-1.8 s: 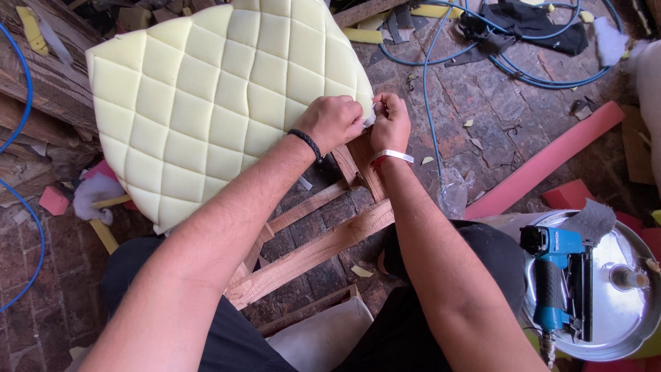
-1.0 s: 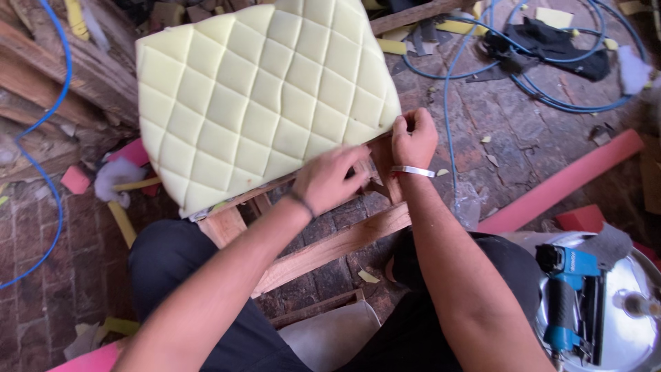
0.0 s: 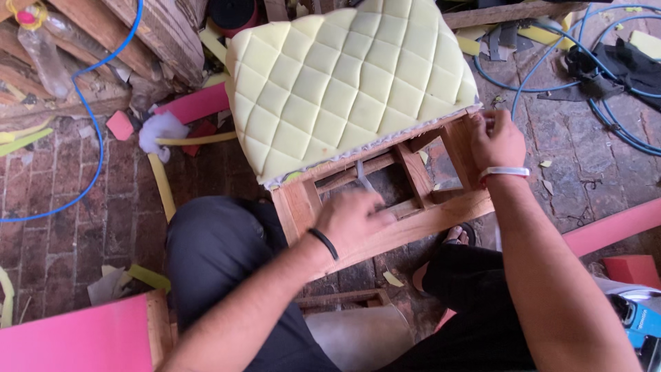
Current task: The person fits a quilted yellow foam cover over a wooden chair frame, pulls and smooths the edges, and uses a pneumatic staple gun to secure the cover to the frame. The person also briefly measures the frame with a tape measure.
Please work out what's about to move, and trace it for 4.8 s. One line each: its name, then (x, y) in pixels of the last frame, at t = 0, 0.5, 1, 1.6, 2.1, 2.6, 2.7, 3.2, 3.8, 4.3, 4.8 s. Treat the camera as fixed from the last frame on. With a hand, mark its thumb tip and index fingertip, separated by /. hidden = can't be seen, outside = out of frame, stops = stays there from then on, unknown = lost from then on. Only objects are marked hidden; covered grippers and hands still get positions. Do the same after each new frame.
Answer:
wooden chair frame with quilted yellow foam cover: (356, 124) (355, 113) (350, 122) (346, 122) stops
blue pneumatic staple gun: (638, 329) (638, 329) (638, 329) (638, 329) (638, 329) (638, 329) (638, 329) (654, 336) outside (549, 90) (521, 88)
left hand: (389, 216)/(374, 212) (318, 145)/(312, 140) (409, 138)/(411, 112) (443, 103)/(447, 94) (444, 96)/(439, 99) (445, 94)/(439, 96) (444, 94)/(439, 98) (444, 99)/(446, 89) (448, 98)/(453, 76) (455, 110)/(462, 82) (456, 115)/(465, 84)
right hand: (480, 118)/(487, 118) (462, 111)/(463, 93) (478, 97)/(477, 90) (472, 97)/(473, 90) (473, 98)/(472, 90) (477, 106)/(471, 94) (477, 108)/(471, 95) (560, 152)/(570, 152) (634, 327)/outside (505, 108)/(513, 115) (495, 107)/(505, 113)

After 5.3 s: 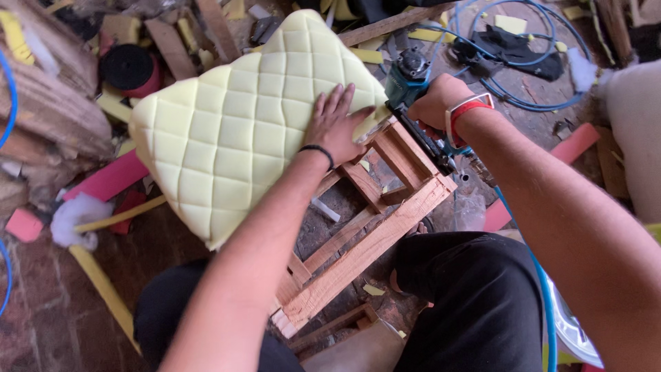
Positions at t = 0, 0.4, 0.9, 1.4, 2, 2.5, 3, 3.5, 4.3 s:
blue pneumatic staple gun: (421, 105) (416, 115) (378, 141) (365, 154) (315, 181) (317, 188) (273, 220) (252, 235) (220, 260)
left hand: (362, 145)/(368, 107) (329, 142)/(329, 137) (334, 159)/(340, 149) (298, 174)/(302, 167) (301, 175)/(310, 170) (267, 190)/(272, 187) (257, 194)/(261, 182) (255, 191)/(260, 180) (235, 211)/(223, 192)
right hand: (413, 115)/(423, 123) (409, 120)/(421, 126) (378, 144)/(387, 149) (373, 147)/(380, 151) (334, 171)/(345, 173) (331, 170)/(340, 178) (301, 202)/(309, 202) (284, 216)/(291, 218) (254, 238)/(263, 238)

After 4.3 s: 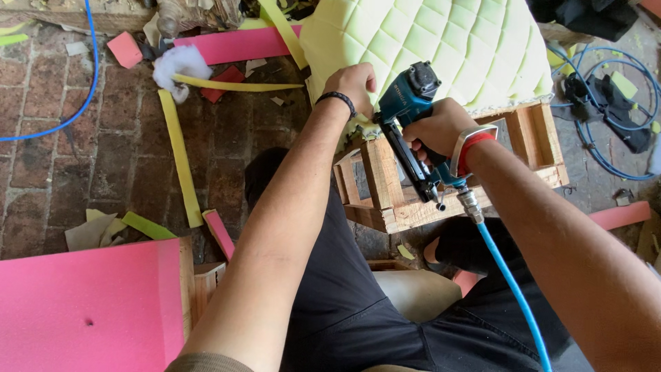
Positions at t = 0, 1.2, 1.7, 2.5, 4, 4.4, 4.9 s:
wooden chair frame with quilted yellow foam cover: (429, 83) (425, 84) (422, 79) (421, 92) (476, 83) (467, 89) (458, 96)
blue pneumatic staple gun: (418, 129) outside (610, 284) (617, 301) stops
left hand: (369, 116)/(370, 93) (417, 117)/(411, 65) (422, 111)/(407, 57) (330, 66)/(321, 63) (423, 104)/(370, 70) (415, 72)/(373, 27) (394, 11)/(384, 0)
right hand: (404, 138)/(410, 142) (643, 252)/(650, 256) (579, 284)/(608, 288) (504, 118)/(503, 131) (431, 172)/(437, 168) (558, 110)/(570, 96) (565, 110)/(562, 102)

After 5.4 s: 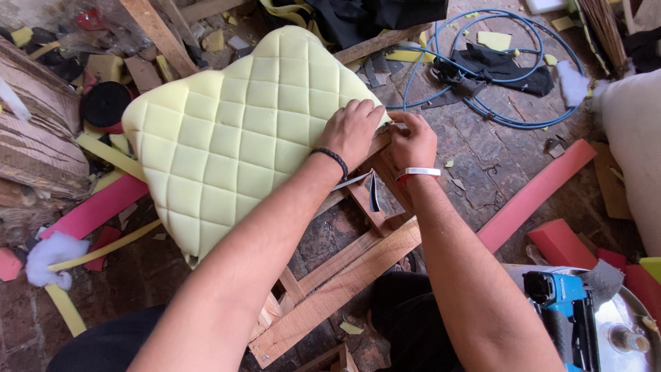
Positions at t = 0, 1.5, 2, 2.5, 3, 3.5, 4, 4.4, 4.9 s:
blue pneumatic staple gun: (560, 315) (560, 315) (563, 312) (444, 137) (416, 123) (414, 122) (391, 139) (390, 142) (358, 163)
left hand: (370, 128)/(376, 116) (356, 140)/(363, 133) (362, 141)/(370, 135) (363, 142)/(363, 145) (366, 148)/(367, 145) (344, 156)/(350, 143) (354, 163)/(351, 156) (314, 176)/(318, 165) (312, 184)/(321, 172)
right hand: (396, 129)/(391, 114) (444, 157)/(448, 147) (545, 336)/(593, 312) (437, 154)/(446, 154) (414, 141)/(422, 144) (408, 138)/(418, 139) (390, 157)/(397, 158) (384, 155)/(393, 158) (360, 180)/(367, 178)

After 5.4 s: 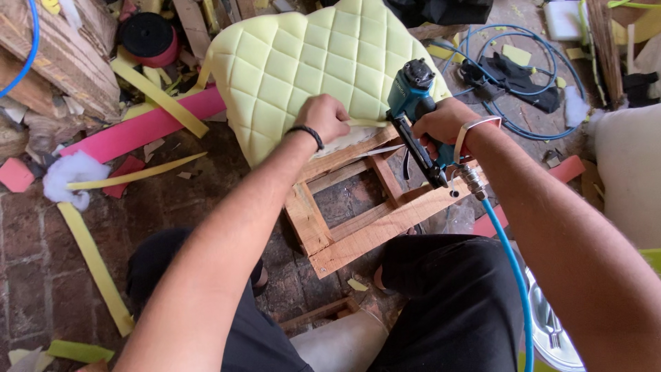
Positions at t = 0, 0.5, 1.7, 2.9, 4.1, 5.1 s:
blue pneumatic staple gun: (423, 119) (406, 133) (378, 150) (311, 184) (366, 175) (466, 131)
left hand: (350, 132)/(350, 123) (347, 152)/(349, 138) (318, 154)/(320, 144) (295, 166)/(294, 158) (282, 153)/(284, 142) (364, 229)/(342, 220)
right hand: (414, 133)/(421, 137) (399, 147)/(401, 145) (383, 158)/(389, 160) (331, 190)/(337, 187) (373, 176)/(378, 173) (459, 134)/(457, 139)

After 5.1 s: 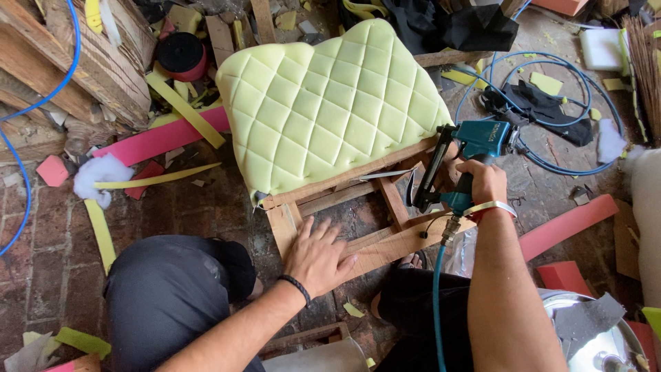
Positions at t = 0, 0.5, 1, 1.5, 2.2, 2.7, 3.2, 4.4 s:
wooden chair frame with quilted yellow foam cover: (339, 139) (263, 147) (242, 144) (239, 142) (234, 142) (241, 145) (322, 132) (336, 135)
blue pneumatic staple gun: (465, 163) (401, 160) (360, 176) (371, 142) (360, 131) (409, 164) (458, 208) (437, 204)
left hand: (354, 254)/(335, 242) (270, 194)/(272, 192) (292, 115)/(300, 119) (288, 122)/(296, 119) (285, 121)/(290, 89) (286, 104)/(295, 85) (297, 166)/(289, 131) (304, 178)/(292, 139)
right hand: (463, 165)/(462, 169) (408, 168)/(399, 167) (362, 187)/(352, 175) (365, 141)/(367, 145) (354, 134)/(344, 139) (405, 161)/(382, 157) (467, 206)/(438, 185) (451, 203)/(420, 178)

